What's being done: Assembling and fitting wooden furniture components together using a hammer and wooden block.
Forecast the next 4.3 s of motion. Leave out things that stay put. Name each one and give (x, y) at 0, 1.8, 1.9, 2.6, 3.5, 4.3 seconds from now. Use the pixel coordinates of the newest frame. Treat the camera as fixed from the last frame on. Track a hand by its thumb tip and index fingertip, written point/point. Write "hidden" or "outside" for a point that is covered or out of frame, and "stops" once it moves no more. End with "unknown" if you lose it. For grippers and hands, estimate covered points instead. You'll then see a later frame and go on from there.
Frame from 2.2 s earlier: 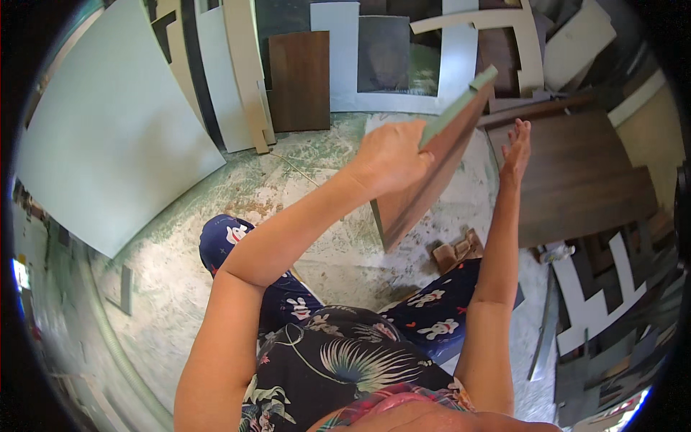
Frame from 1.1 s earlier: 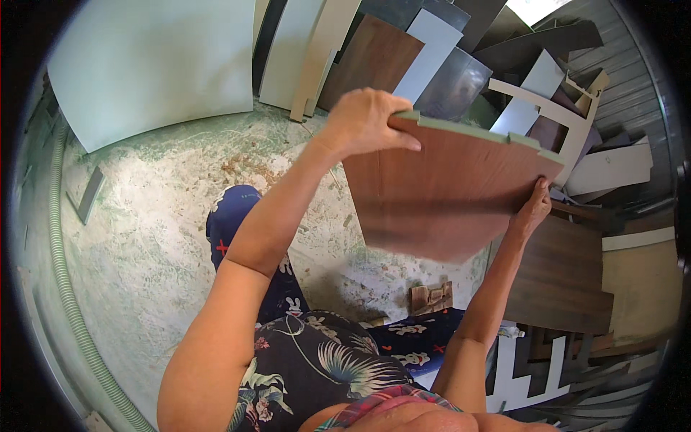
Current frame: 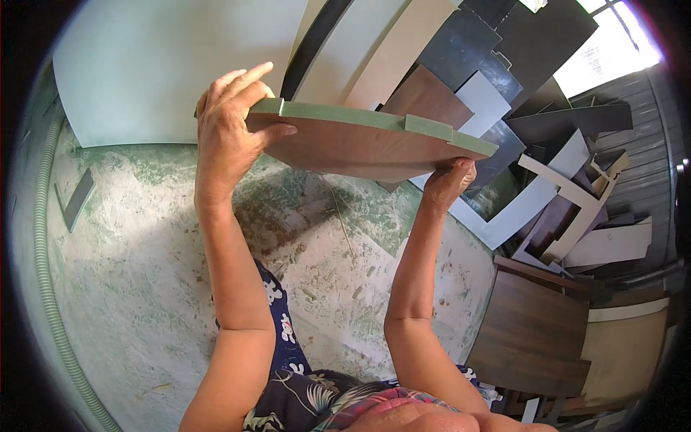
reddish-brown wooden panel: (356, 143) (391, 116) (388, 117) (374, 118) stops
left hand: (289, 125)/(268, 100) (284, 105)/(267, 79) (282, 105)/(265, 80) (315, 112)/(305, 88) (446, 184)/(445, 162) (378, 300)/(385, 288)
right hand: (468, 159)/(450, 155) (465, 122)/(469, 127) (462, 122)/(466, 128) (392, 149)/(419, 147) (415, 400)/(422, 400) (371, 401)/(378, 407)

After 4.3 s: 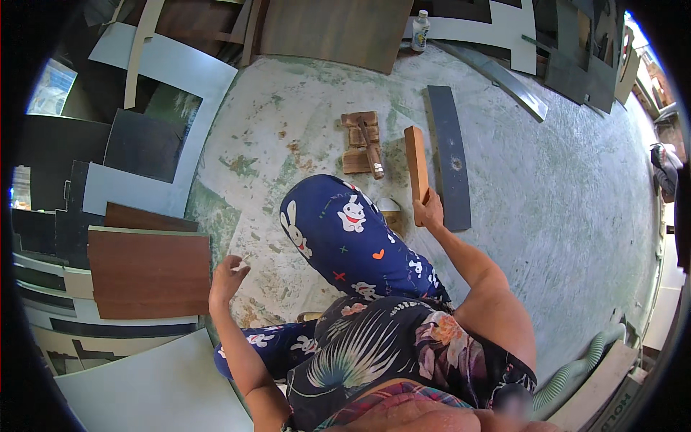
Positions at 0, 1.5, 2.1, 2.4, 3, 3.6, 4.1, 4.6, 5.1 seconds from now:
dark gray plank with a hole: (450, 158) (451, 142) (301, 132) (289, 187) (286, 220) (323, 201) (326, 205) (318, 202) (318, 202)
long wooden striking block: (417, 173) (404, 145) stops
wooden-handled chisel: (369, 149) (369, 149) (369, 149) (369, 149) (371, 149) (378, 138) (330, 197) (300, 241) (290, 238)
left hand: (245, 269)/(237, 259) (261, 267)/(252, 261) (305, 238)/(299, 231) (325, 212)/(325, 217) (311, 246)/(297, 259) (323, 253)/(303, 252) (313, 236)/(290, 225) (322, 237)/(309, 233) (307, 238)/(296, 238)
right hand: (415, 203)/(429, 187) (442, 195)/(450, 189) (348, 174)/(347, 148) (335, 216)/(331, 191) (376, 171)/(387, 154) (399, 151)/(398, 152) (348, 171)/(345, 167) (349, 170)/(348, 168) (378, 167)/(387, 143)

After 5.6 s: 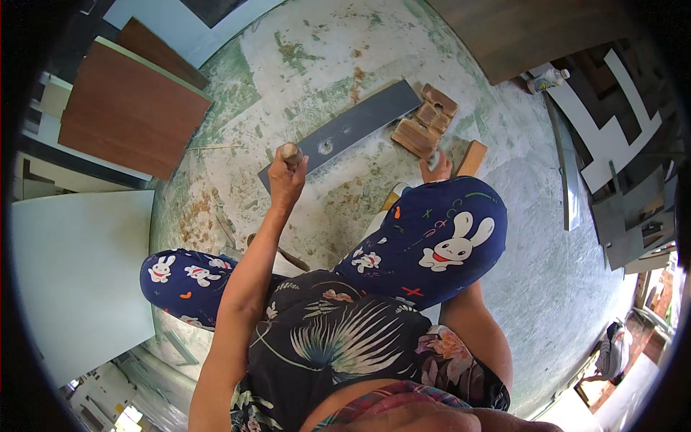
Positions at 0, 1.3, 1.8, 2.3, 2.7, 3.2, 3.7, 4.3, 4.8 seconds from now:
long wooden striking block: (472, 160) (472, 160) (529, 162) (594, 170) (511, 86) (430, 141) (376, 170) (385, 167) (388, 152)
wooden-handled chisel: (292, 157) (265, 132) (257, 133) (270, 131) (350, 140) (343, 136) (341, 133) (347, 138) (343, 132)
left hand: (294, 162)/(284, 155) (285, 125)/(269, 122) (277, 126)/(268, 128) (286, 130)/(279, 129) (355, 145)/(345, 130) (355, 142)/(346, 128) (354, 138)/(345, 123) (354, 139)/(356, 128) (357, 138)/(347, 122)
right hand: (410, 160)/(430, 148) (385, 168)/(366, 157) (443, 185)/(437, 166) (578, 195)/(579, 178) (501, 116)/(496, 82) (426, 169)/(432, 149) (383, 184)/(398, 160) (387, 181)/(404, 157) (387, 173)/(404, 151)

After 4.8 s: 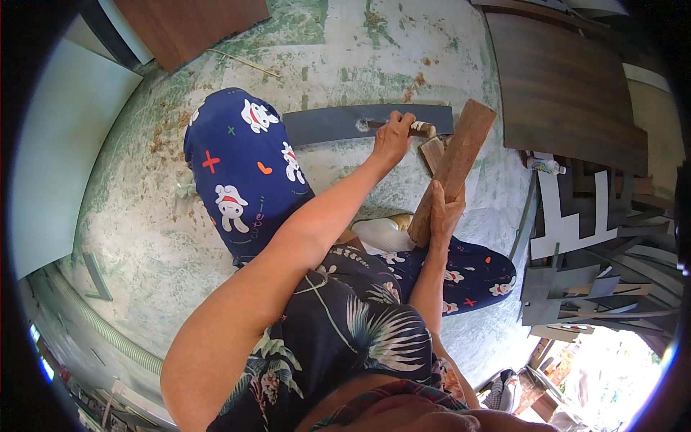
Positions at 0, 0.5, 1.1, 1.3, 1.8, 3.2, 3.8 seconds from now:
long wooden striking block: (453, 171) (432, 168) (445, 163) (447, 163) (447, 162) (425, 158) (461, 168)
wooden-handled chisel: (406, 127) (400, 116) (407, 123) (404, 122) (402, 116) (397, 115) (392, 102)
left hand: (409, 137)/(411, 120) (406, 125)/(405, 106) (411, 132)/(412, 115) (410, 131)/(411, 114) (408, 123)/(406, 106) (410, 120)/(408, 105) (399, 113)/(389, 96)
right hand: (435, 183)/(451, 172) (421, 185)/(436, 172) (426, 183)/(438, 170) (427, 182)/(441, 171) (428, 183)/(442, 170) (414, 180)/(427, 166) (442, 181)/(450, 173)

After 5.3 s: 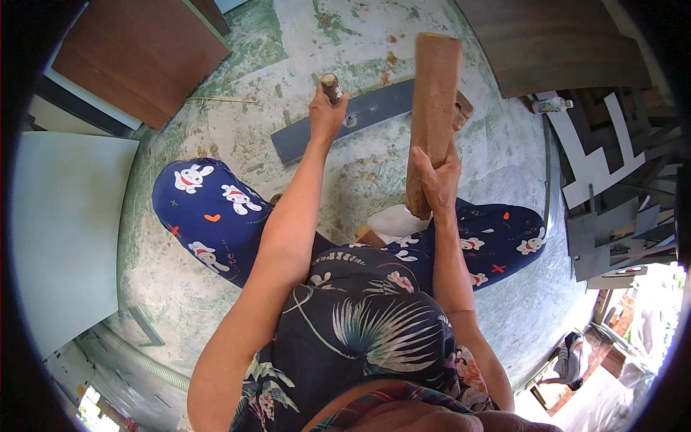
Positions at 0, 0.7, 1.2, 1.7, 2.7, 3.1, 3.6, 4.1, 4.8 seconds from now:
long wooden striking block: (434, 119) (347, 94) (374, 97) (386, 91) (379, 90) (384, 89) (377, 87) stops
wooden-handled chisel: (331, 92) (328, 100) (343, 92) (343, 92) (352, 101) (353, 99) (337, 98) (336, 94) (332, 91)
left hand: (346, 94)/(331, 87) (346, 95)/(345, 88) (356, 101)/(347, 86) (355, 100)/(348, 85) (359, 106)/(359, 89) (356, 108)/(358, 92) (357, 105)/(354, 94) (352, 98)/(348, 85) (345, 97)/(337, 86)
right hand: (416, 150)/(435, 126) (371, 140)/(370, 95) (384, 130)/(393, 88) (387, 128)/(398, 89) (386, 133)/(394, 89) (390, 130)/(399, 89) (387, 128)/(397, 90) (384, 130)/(391, 90) (387, 128)/(400, 93)

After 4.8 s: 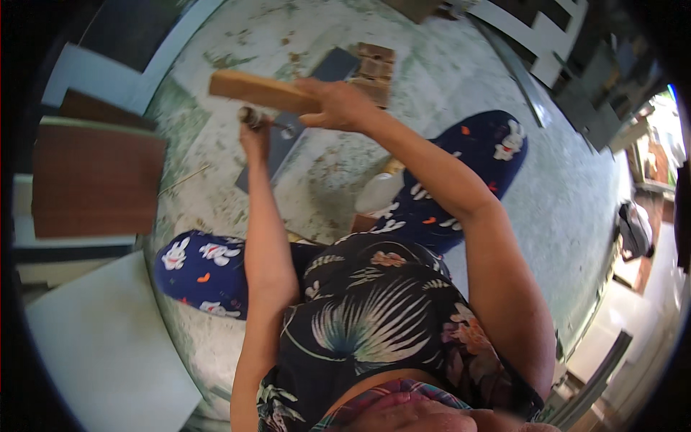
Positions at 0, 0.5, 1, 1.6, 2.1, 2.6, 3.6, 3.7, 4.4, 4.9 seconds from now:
long wooden striking block: (272, 94) (288, 72) (286, 70) (283, 71) (269, 70) (261, 95) (270, 100) (272, 89) (260, 83) (259, 97)
wooden-handled chisel: (255, 119) (260, 119) (265, 118) (268, 118) (269, 117) (270, 120) (271, 120) (271, 115) (270, 115) (276, 120)
left hand: (267, 117)/(256, 112) (274, 121)/(263, 117) (277, 118)/(268, 116) (280, 119)/(271, 113) (282, 120)/(272, 111) (284, 118)/(275, 107) (282, 115)/(272, 106) (282, 116)/(272, 108) (282, 115)/(271, 109) (285, 113)/(277, 105)
right hand: (303, 123)/(296, 86) (311, 104)/(314, 66) (308, 102)/(314, 62) (307, 105)/(311, 63) (302, 110)/(300, 63) (298, 123)/(285, 81) (304, 129)/(292, 91) (303, 120)/(292, 80) (297, 115)/(284, 69) (299, 126)/(281, 89)

